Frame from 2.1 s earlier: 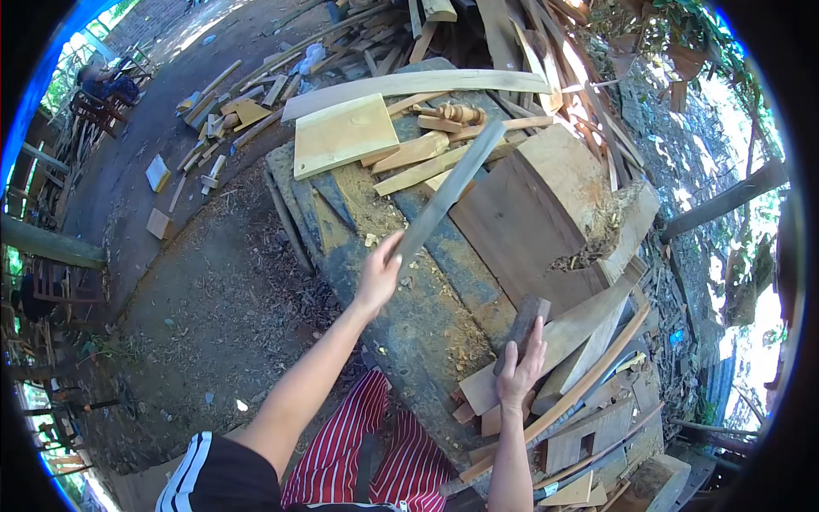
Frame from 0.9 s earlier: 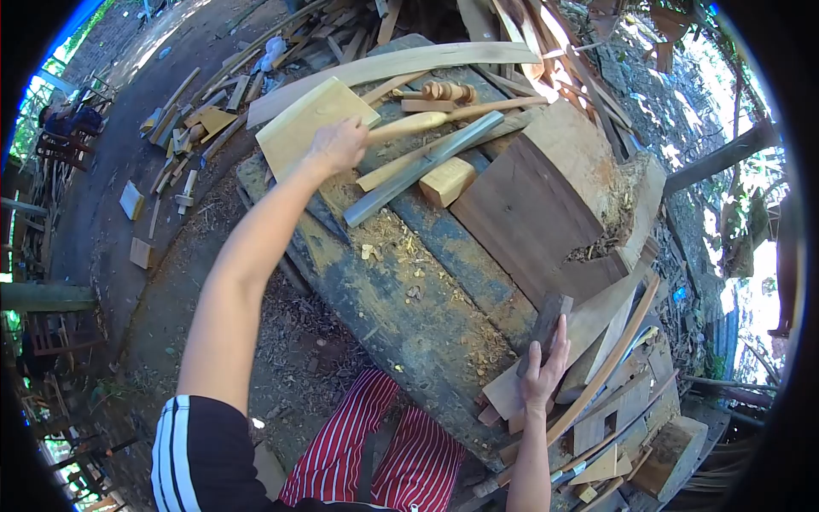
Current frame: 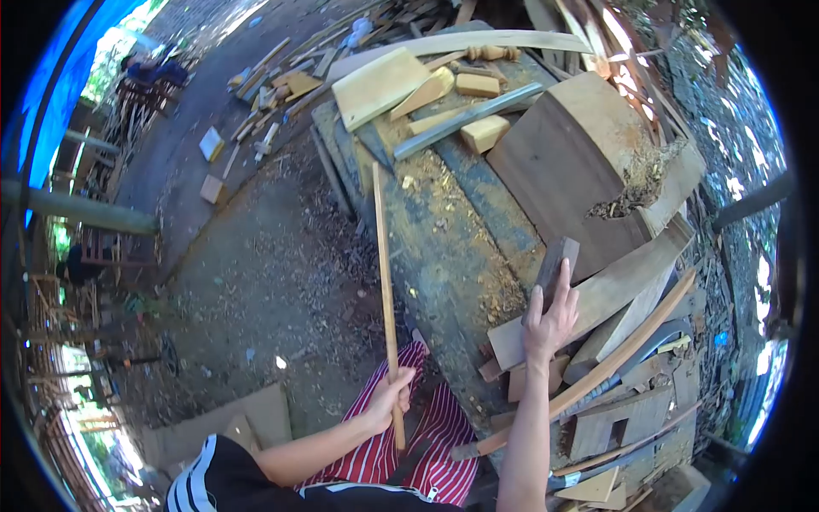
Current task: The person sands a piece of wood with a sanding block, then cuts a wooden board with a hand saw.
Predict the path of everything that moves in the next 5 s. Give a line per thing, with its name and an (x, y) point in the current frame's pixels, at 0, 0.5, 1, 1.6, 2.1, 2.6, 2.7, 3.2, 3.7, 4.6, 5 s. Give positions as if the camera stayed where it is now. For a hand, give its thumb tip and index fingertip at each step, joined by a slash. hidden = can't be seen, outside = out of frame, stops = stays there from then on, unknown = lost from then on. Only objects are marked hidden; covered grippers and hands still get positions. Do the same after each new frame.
long narrow wooden strip: (388, 301) (400, 302) (403, 264) (418, 277) (415, 270) (407, 253) stops
dark sanding block: (554, 271) (551, 276) (547, 274) (548, 274) (549, 274) (427, 305) (432, 316) (349, 167) (438, 322) (444, 340) (363, 163)
left hand: (411, 375)/(416, 376) (405, 341)/(426, 354) (437, 305)/(431, 309) (435, 320)/(445, 328) (442, 323)/(415, 293) (431, 367)/(411, 339) (417, 370)/(406, 344) (369, 191)/(356, 169) (457, 366)/(442, 328) (460, 391)/(446, 352) (381, 183)/(369, 166)
right hand: (537, 293)/(567, 261) (538, 295)/(567, 265) (535, 292)/(562, 262) (536, 291)/(563, 262) (537, 291)/(565, 263) (428, 331)/(422, 295) (431, 343)/(428, 308) (366, 187)/(350, 161) (439, 353)/(429, 318) (441, 372)/(434, 339) (380, 198)/(369, 176)

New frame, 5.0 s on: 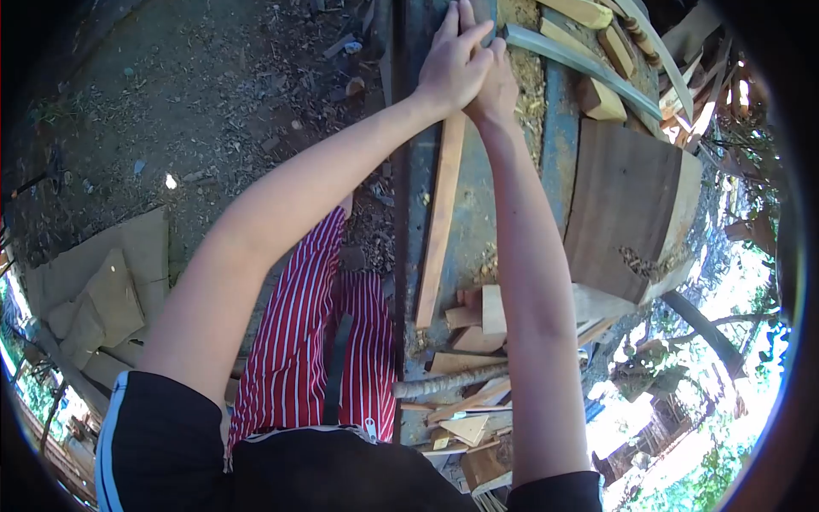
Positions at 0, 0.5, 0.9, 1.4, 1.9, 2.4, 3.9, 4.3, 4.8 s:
dark sanding block: (479, 13) (439, 266) (477, 15) (439, 270) (470, 86) (452, 205) (439, 269) (472, 92) (440, 269)
left hand: (491, 59)/(486, 25) (446, 327)/(446, 279) (496, 61)/(484, 16) (444, 336)/(445, 289) (482, 144)/(479, 93) (462, 272)/(459, 212) (439, 327)/(443, 281) (484, 152)/(481, 95) (435, 325)/(439, 279)
right hand: (459, 64)/(464, 30) (421, 296)/(428, 260) (456, 59)/(462, 16) (418, 300)/(429, 263) (447, 128)/(452, 91) (428, 240)/(446, 196) (418, 296)/(431, 257) (454, 137)/(467, 87) (418, 295)/(430, 257)

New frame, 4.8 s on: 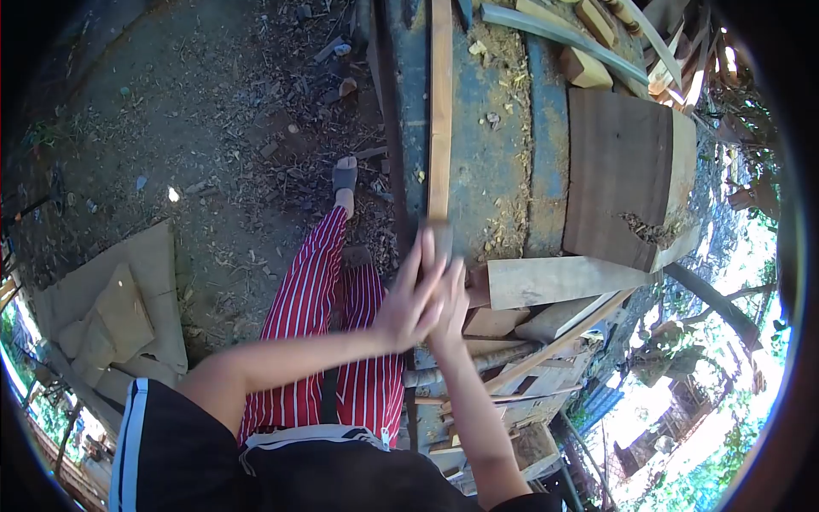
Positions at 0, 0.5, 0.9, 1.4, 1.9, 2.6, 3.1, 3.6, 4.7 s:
long narrow wooden strip: (440, 141) (440, 141) (440, 141) (440, 141) (440, 141) (439, 142) (441, 119) (441, 120) (444, 87)
dark sanding block: (440, 246) (460, 20) (438, 254) outside (471, 282) (580, 271) (580, 270) (578, 269) outside
left hand: (441, 303)/(440, 256) (474, 44)/(454, 18) (446, 321)/(441, 273) (474, 31)/(455, 1) (442, 323)/(460, 278) (432, 280)/(447, 278) (439, 251)/(442, 242) (433, 255)/(457, 250) outside
right hand: (421, 275)/(429, 234) (437, 46)/(454, 38) (419, 288)/(424, 249) (445, 34)/(442, 3) (460, 307)/(494, 256) (558, 288)/(593, 258) (560, 285)/(593, 256) (557, 284)/(590, 256) (439, 3)/outside

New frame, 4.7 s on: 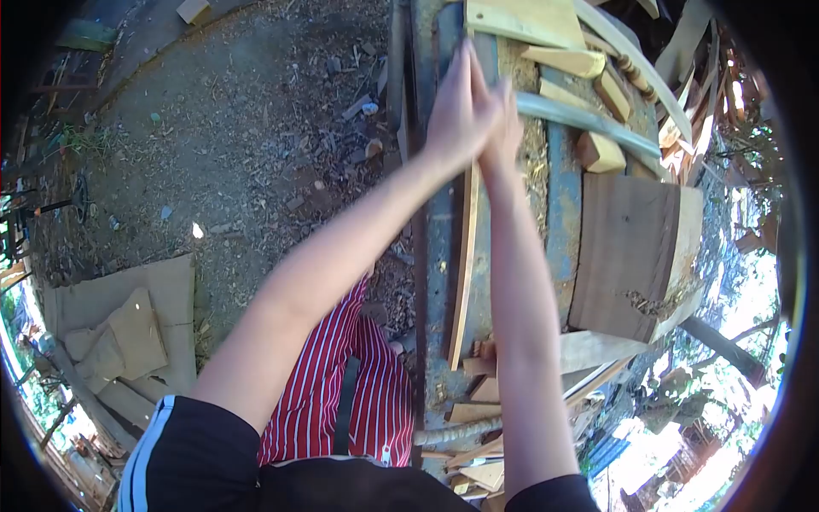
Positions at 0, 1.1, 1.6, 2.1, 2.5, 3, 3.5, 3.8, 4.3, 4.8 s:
dark sanding block: (482, 61) (489, 48) (476, 261) (500, 143) (478, 210) (484, 191) (479, 114) (483, 65) (477, 281) (491, 140)
left hand: (506, 94)/(464, 46) (512, 70)/(470, 35) (486, 313)/(460, 259) (519, 190)/(487, 139) (493, 260)/(463, 203) (495, 237)/(471, 179) (498, 155)/(460, 104) (510, 92)/(468, 56) (475, 324)/(462, 270) (506, 183)/(477, 126)
right hand: (469, 96)/(469, 58) (474, 87)/(479, 50) (459, 298)/(470, 257) (478, 195)/(500, 159) (468, 250)/(474, 204) (471, 233)/(482, 194) (465, 162)/(472, 112) (467, 109)/(480, 76) (457, 311)/(471, 270) (476, 188)/(490, 149)

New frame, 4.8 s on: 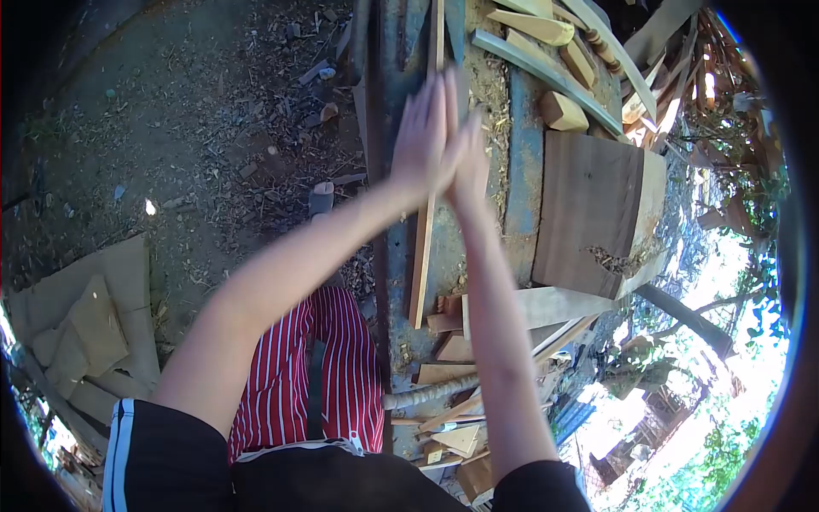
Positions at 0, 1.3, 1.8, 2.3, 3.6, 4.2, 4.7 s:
long narrow wooden strip: (425, 218) (425, 218) (425, 218) (425, 218) (425, 218) (425, 218) (432, 153)
dark sanding block: (456, 87) (425, 243) (458, 36) (444, 169) hidden (453, 136) (551, 259)
left hand: (471, 127)/(443, 72) (431, 297)/(408, 242) (466, 66)/(444, 26) (451, 219)/(426, 160) (463, 24)/outside (457, 176)/(438, 121) (437, 264)/(421, 219)
right hand: (437, 137)/(453, 98) (407, 285)/(417, 242) (439, 76)/(449, 52) (423, 209)/(438, 162) (431, 55)/(449, 29) (434, 178)/(450, 128) (529, 273)/(574, 246)

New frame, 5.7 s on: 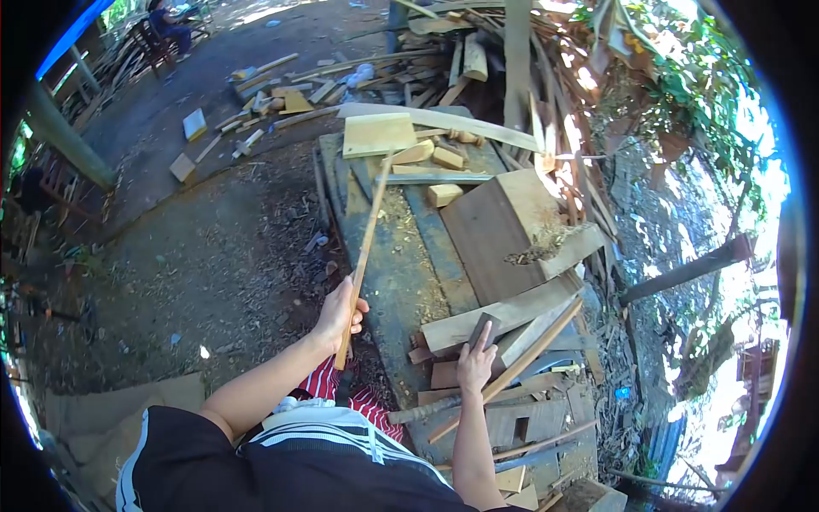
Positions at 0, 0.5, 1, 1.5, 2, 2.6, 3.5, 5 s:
long narrow wooden strip: (363, 253) (381, 260) (381, 255) (344, 268) (358, 274) (372, 279) (380, 269) (388, 267)
dark sanding block: (482, 334) (483, 333) (481, 333) (483, 332) (482, 333) (478, 332) (477, 333) (357, 202)
left hand: (350, 277)/(361, 278) (362, 294)/(363, 285) (357, 286)/(367, 273) (328, 303)/(352, 313) (362, 324)/(375, 339) (379, 333)/(391, 347) (393, 308)/(397, 314) (412, 336)/(406, 340)
right hand: (467, 347)/(494, 325) (466, 348)/(491, 322) (465, 347)/(491, 322) (465, 348)/(491, 321) (464, 348)/(490, 323) (466, 346)/(490, 318) (466, 345)/(490, 319) (360, 218)/(352, 191)

